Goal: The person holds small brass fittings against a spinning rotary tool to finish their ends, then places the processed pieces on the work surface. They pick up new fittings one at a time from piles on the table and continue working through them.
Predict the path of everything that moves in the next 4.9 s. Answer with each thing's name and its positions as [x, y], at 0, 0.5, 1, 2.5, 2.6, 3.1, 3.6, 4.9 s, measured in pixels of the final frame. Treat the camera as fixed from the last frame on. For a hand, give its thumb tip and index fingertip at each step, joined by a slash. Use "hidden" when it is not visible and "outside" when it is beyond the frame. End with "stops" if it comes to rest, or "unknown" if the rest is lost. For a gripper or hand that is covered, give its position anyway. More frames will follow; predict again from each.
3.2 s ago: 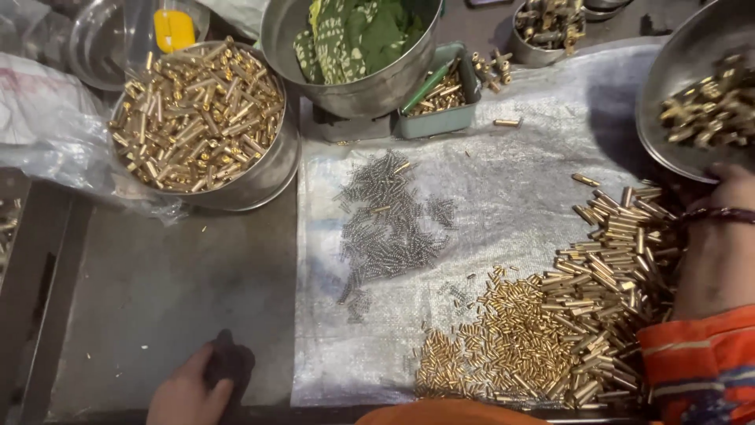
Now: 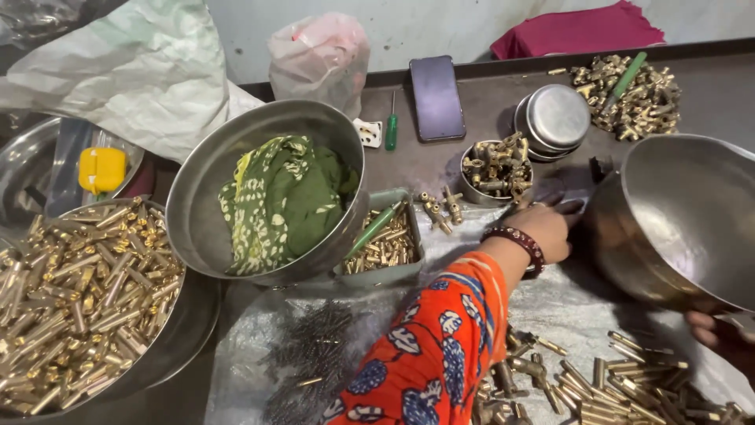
left hand: [565, 245]/[582, 214] [470, 368]/[491, 329] outside outside outside outside outside outside

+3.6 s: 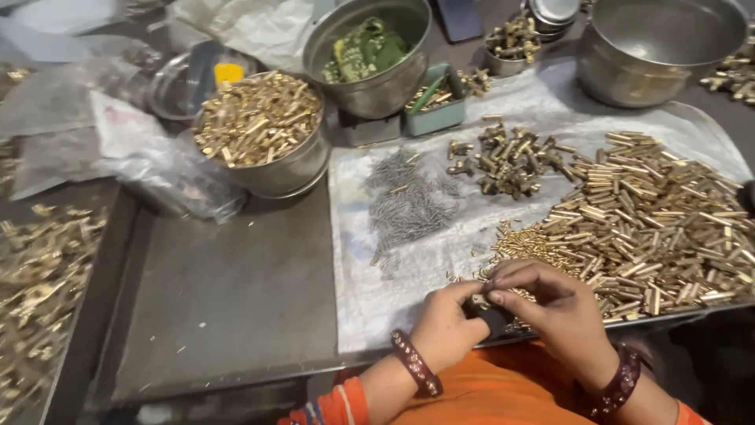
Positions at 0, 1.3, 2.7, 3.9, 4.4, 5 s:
handful of flanged brass fittings: [481, 301] [461, 268] [436, 263] [441, 275] [438, 256] [458, 262]
left hand: [484, 319]/[491, 295] [459, 283]/[473, 264] [439, 232]/[448, 264] [445, 250]/[456, 266] [443, 269]/[455, 257] [449, 277]/[454, 260]
right hand: [500, 301]/[500, 291] [480, 253]/[482, 257] [469, 247]/[464, 235] [521, 178]/[535, 166] [486, 235]/[482, 226] [475, 240]/[477, 228]

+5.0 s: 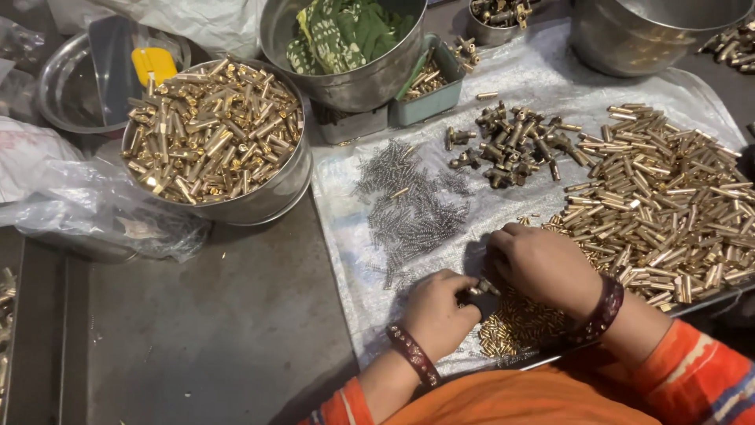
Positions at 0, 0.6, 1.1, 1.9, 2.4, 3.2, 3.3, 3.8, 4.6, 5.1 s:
handful of flanged brass fittings: [478, 288] [469, 281] [465, 282] [471, 289] [474, 295] [472, 293] [473, 293] [468, 317] [453, 293] [459, 317]
left hand: [470, 308]/[471, 285] [472, 304]/[478, 278] [471, 302]/[481, 283] [480, 323]/[501, 309] [481, 318]/[499, 300] [477, 314]/[489, 298] [475, 317]/[487, 297] [489, 290]/[497, 298] [449, 251]/[466, 289] [462, 267]/[470, 295]
right hand: [493, 260]/[492, 244] [507, 277]/[498, 265] [495, 281]/[486, 270] [519, 239]/[519, 223] [572, 187]/[579, 180] [498, 275]/[485, 270] [500, 273]/[487, 269] [503, 294]/[490, 274] [487, 282]/[482, 268] [477, 301]/[482, 288]

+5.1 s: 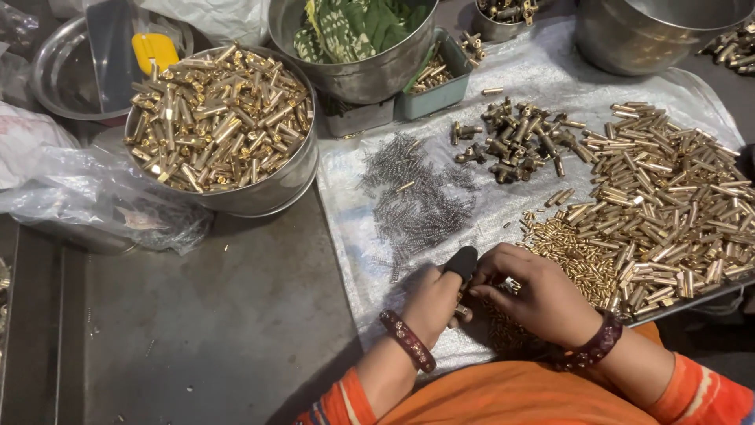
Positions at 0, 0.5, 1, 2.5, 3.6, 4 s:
handful of flanged brass fittings: [460, 309] [454, 298] [465, 287] [452, 269] [458, 302] [450, 277]
left hand: [464, 260]/[471, 288] [460, 262]/[469, 292] [475, 283]/[479, 276] [466, 275]/[474, 264] [478, 278]/[486, 273] [449, 237]/[464, 249]
right hand: [479, 294]/[484, 280] [534, 177]/[533, 152] [500, 245]/[490, 221] [507, 236]/[501, 222] [490, 271]/[476, 257] [497, 272]/[485, 255]

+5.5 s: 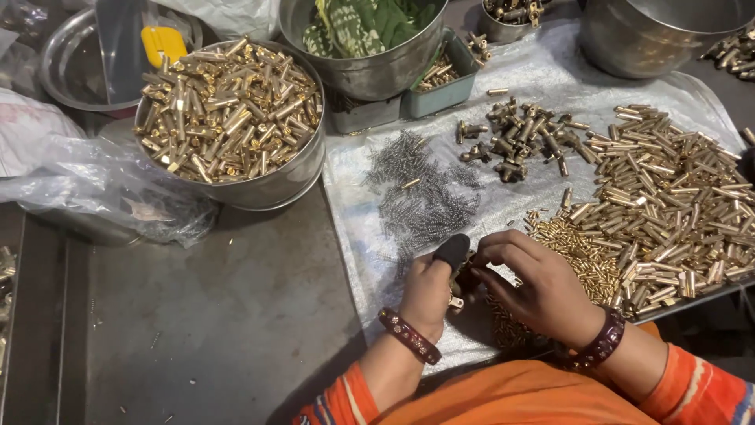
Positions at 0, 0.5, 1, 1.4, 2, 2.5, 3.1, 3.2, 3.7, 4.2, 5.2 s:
handful of flanged brass fittings: [457, 295] [454, 296] [458, 297] [458, 298] [459, 298] [459, 299] [459, 297] [456, 294] [457, 295] [458, 297] [460, 266]
single flanged brass fitting: [467, 264] hidden hidden hidden hidden hidden hidden hidden [469, 262] [483, 239] [510, 197]
left hand: [456, 242]/[472, 255] [454, 243]/[470, 255] [461, 246]/[475, 259] [468, 250]/[481, 268] [468, 251]/[481, 266] [470, 248]/[483, 267] [468, 249]/[480, 260] [464, 245]/[475, 259] [456, 240]/[473, 263] [462, 244]/[471, 262] [492, 274]/[484, 266]
right hand: [482, 278]/[481, 258] [479, 278]/[481, 260] [482, 279]/[483, 260] [487, 282]/[487, 267] [487, 282]/[484, 265] [487, 283]/[484, 266] [482, 279]/[484, 262] [480, 277]/[483, 261] [485, 273]/[486, 257] [483, 279]/[482, 261] [526, 200]/[526, 185]

